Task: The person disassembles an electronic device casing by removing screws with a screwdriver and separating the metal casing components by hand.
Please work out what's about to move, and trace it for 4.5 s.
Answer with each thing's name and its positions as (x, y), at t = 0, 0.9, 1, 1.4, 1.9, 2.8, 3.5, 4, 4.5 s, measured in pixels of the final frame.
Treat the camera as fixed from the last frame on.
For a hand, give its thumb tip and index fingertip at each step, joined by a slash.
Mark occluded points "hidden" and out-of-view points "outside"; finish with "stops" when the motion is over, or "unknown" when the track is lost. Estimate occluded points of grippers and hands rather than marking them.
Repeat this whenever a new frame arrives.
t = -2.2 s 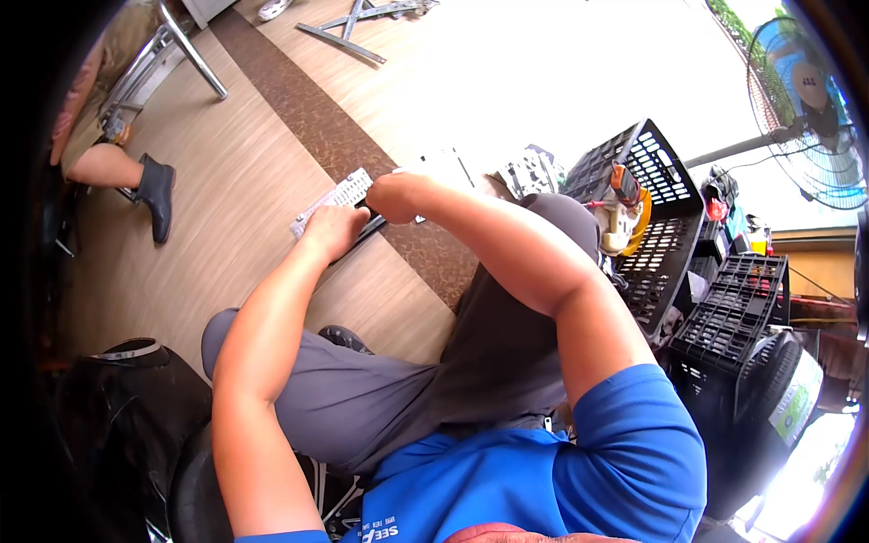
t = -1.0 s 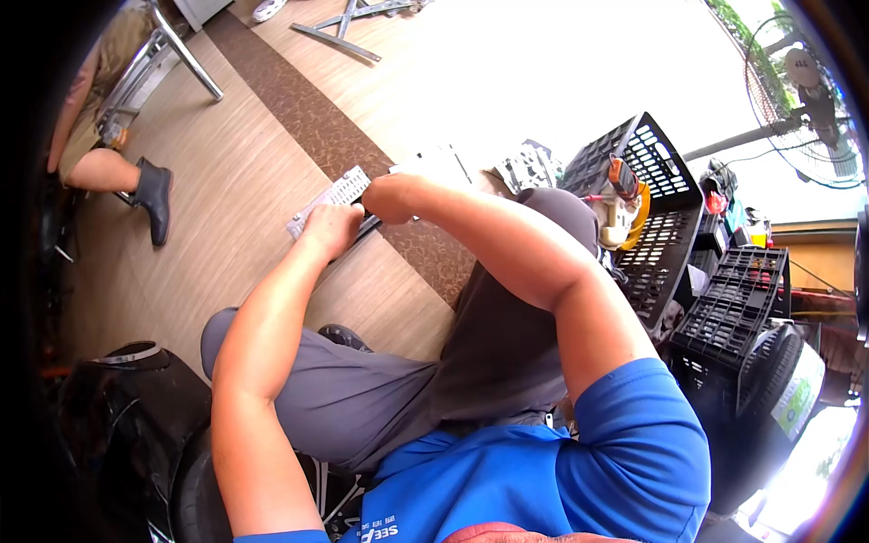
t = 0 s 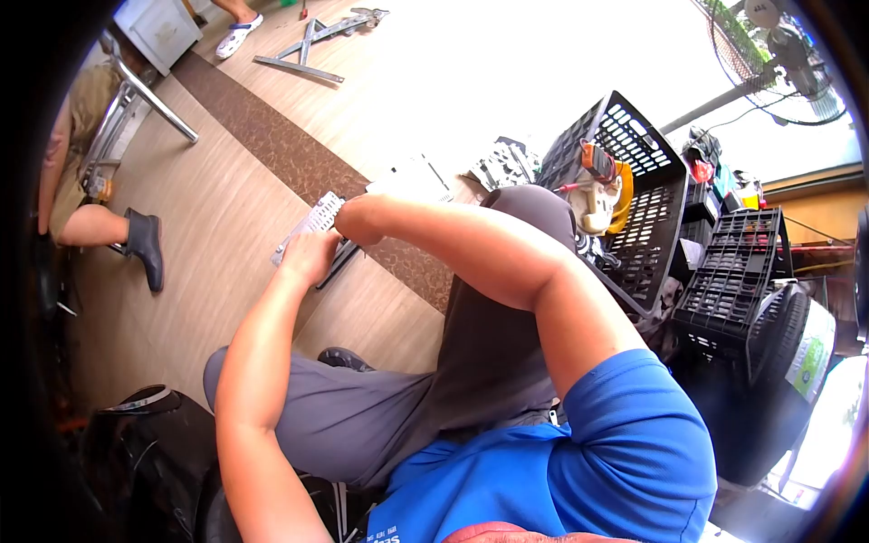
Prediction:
thin metal screwdriver: hidden hidden hidden hidden hidden hidden (330, 141) (324, 158) hidden
left hand: (331, 244)/(334, 247) (332, 245)/(336, 246) (331, 245)/(335, 247) (326, 243)/(328, 240) (328, 249)/(332, 244) (325, 245)/(326, 243) (295, 178)/(294, 181) (296, 176)/(295, 180) (289, 170)/(294, 171)
right hand: (367, 240)/(362, 240) (367, 237)/(364, 241) (369, 239)/(364, 242) (365, 237)/(363, 239) (367, 234)/(366, 238) (367, 232)/(367, 237) (345, 137)/(340, 134) (331, 158)/(326, 157) (301, 197)/(302, 194)

